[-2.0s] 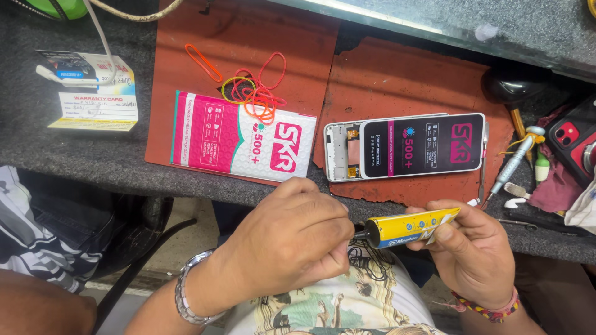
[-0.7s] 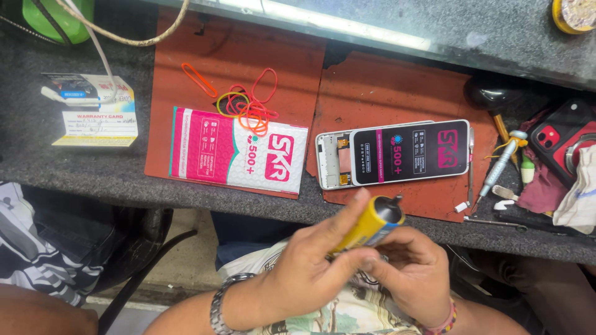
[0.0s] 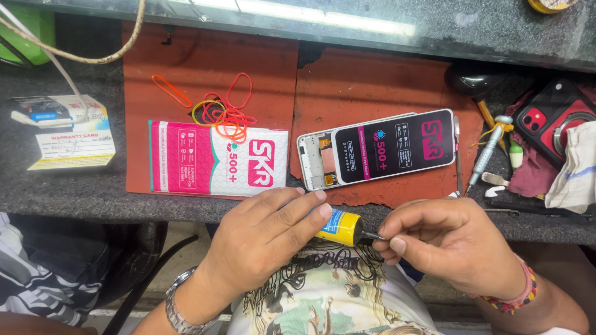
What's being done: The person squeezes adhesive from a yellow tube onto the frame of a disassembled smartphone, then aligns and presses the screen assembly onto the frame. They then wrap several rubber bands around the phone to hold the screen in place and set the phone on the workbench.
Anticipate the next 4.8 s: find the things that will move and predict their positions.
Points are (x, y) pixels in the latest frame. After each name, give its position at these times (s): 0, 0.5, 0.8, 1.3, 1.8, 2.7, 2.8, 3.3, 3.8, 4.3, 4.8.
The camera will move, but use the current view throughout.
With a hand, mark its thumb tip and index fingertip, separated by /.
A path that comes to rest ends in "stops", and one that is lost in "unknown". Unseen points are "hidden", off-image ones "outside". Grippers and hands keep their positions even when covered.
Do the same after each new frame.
yellow adhesive tube: (321, 221) (318, 226) (314, 219) (311, 215) (313, 252) (326, 261) (327, 261) (321, 264) (334, 282) (335, 269) (345, 276)
left hand: (306, 237)/(326, 204) (304, 242)/(324, 210) (302, 239)/(322, 208) (302, 236)/(322, 204) (310, 275)/(318, 227) (321, 289)/(334, 239) (320, 289)/(332, 238) (315, 292)/(331, 244) (330, 308)/(341, 260) (314, 292)/(344, 251) (322, 301)/(353, 260)
right hand: (399, 242)/(387, 237) (390, 247)/(381, 243) (386, 242)/(381, 239) (386, 240)/(381, 239) (393, 252)/(395, 238) (386, 247)/(401, 236) (388, 244)/(400, 234) (398, 248)/(403, 244) (416, 275)/(404, 269) (417, 270)/(409, 269) (423, 274)/(415, 269)

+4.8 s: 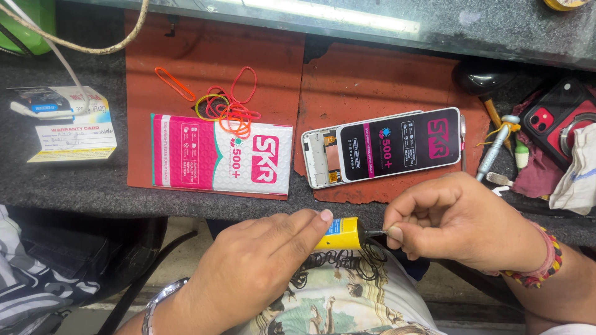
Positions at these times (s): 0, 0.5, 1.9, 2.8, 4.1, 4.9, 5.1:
yellow adhesive tube: (322, 235) (327, 229) (307, 229) (336, 162) (332, 152) (326, 134) (323, 126)
left hand: (298, 253)/(324, 214) (304, 254)/(328, 210) (318, 253)/(308, 206) (265, 190)/(272, 145) (268, 191)/(279, 152) stops
right hand: (395, 236)/(390, 233) (395, 230)/(393, 232) (337, 275)/(330, 231) (367, 165)/(357, 141) (359, 153)/(350, 133) (353, 134)/(343, 111) (352, 126)/(340, 104)

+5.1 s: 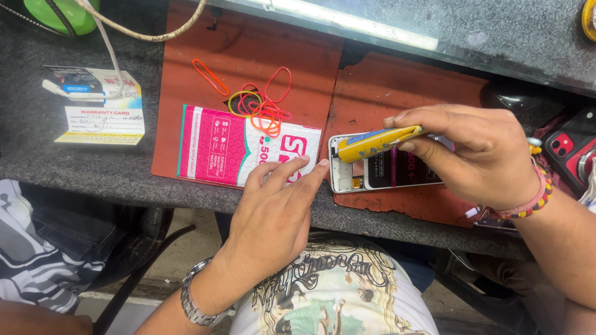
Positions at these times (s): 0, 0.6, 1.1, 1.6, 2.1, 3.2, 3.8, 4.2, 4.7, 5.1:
yellow adhesive tube: (375, 143) (380, 127) (372, 159) (374, 194) (385, 202) (564, 200) (562, 187) (562, 184) (542, 186) (435, 161)
black phone screen assembly: (424, 157) (424, 157) (424, 157) (424, 157) (424, 157) (403, 153) (403, 154) (416, 158) (383, 183) (323, 198)
left hand: (304, 206)/(321, 162) (305, 206)/(323, 166) (306, 208)/(322, 168) (306, 208)/(320, 168) (304, 209)/(321, 168) (426, 177)/(466, 124) (442, 179)/(486, 123) (463, 190)/(515, 128) (421, 248)/(447, 154) (368, 254)/(353, 163)
right hand: (407, 146)/(401, 122) (408, 126)/(400, 104) (405, 173)/(398, 156) (407, 207)/(397, 192) (420, 214)/(409, 195) outside/(581, 201) (592, 201)/(584, 190) (591, 198)/(583, 189) (580, 192)/(574, 180) (456, 180)/(478, 152)

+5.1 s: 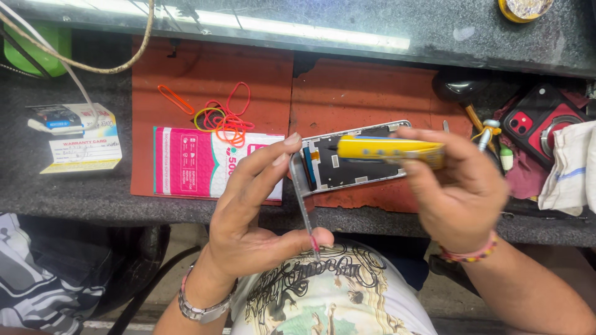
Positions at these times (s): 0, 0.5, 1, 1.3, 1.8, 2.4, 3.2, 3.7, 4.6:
yellow adhesive tube: (389, 150) (346, 147) (343, 146) (347, 146) (360, 147) (374, 146) (375, 145) (388, 143) (436, 139)
black phone screen assembly: (304, 200) (282, 196) (281, 197) (283, 199) (288, 197) (292, 192) (294, 194) stops
left hand: (330, 242)/(289, 156) (314, 246)/(254, 157) (313, 247)/(254, 160) (314, 249)/(255, 161) (320, 249)/(263, 159) (320, 249)/(270, 157) stops
right hand: (411, 165)/(425, 136) (357, 159)/(365, 130) (356, 157)/(362, 130) (357, 157)/(365, 132) (374, 155)/(379, 135) (390, 154)/(399, 134) (390, 153)/(399, 133) (405, 151)/(415, 131) (452, 145)/(468, 125)

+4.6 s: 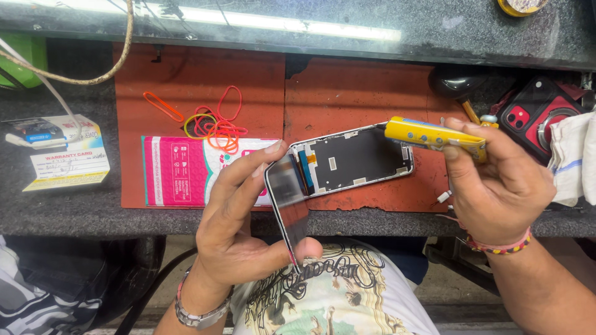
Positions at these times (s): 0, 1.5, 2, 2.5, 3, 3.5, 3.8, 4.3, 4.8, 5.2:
yellow adhesive tube: (433, 137) (463, 135) (469, 141) (461, 166) (364, 185) (370, 184) (367, 185) (368, 185) (390, 181) (419, 177)
left hand: (321, 254)/(264, 168) (325, 254)/(266, 168) (323, 254)/(267, 167) (321, 255)/(269, 164) (322, 256)/(279, 159) (319, 256)/(280, 161) (320, 255)/(278, 161) (323, 256)/(281, 160) (321, 257)/(278, 162) (319, 256)/(276, 161)
right hand: (450, 143)/(465, 123) (481, 138)/(499, 118) (487, 145)/(506, 125) (484, 173)/(498, 154) (384, 189)/(382, 165) (388, 188)/(388, 164) (385, 187)/(385, 163) (385, 187)/(387, 162) (407, 183)/(411, 158) (437, 179)/(443, 155)

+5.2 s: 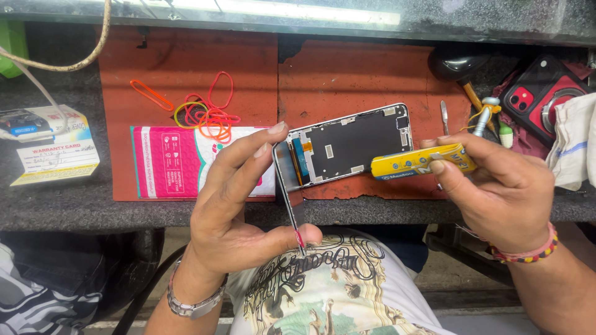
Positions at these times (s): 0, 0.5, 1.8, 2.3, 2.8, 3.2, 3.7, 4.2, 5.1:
yellow adhesive tube: (421, 163) (453, 158) (494, 144) (508, 142) (475, 141) (473, 145) (508, 130) (464, 118) (464, 118)
black phone screen assembly: (291, 191) (285, 192) (285, 191) (286, 189) (285, 189) (286, 189) (283, 189) (269, 189) (276, 191)
left hand: (319, 245)/(271, 147) (317, 244)/(263, 148) (315, 244)/(269, 144) (319, 241)/(267, 142) (318, 243)/(267, 145) (313, 246)/(268, 145) (313, 243)/(257, 145) (305, 239)/(243, 146) (305, 237)/(252, 147)
right hand: (440, 164)/(446, 139) (471, 159)/(478, 133) (510, 146)/(517, 124) (523, 147)/(539, 125) (489, 143)/(505, 125) (488, 148)/(502, 126) (528, 116)/(532, 95) (449, 128)/(461, 121) (309, 184)/(297, 168)

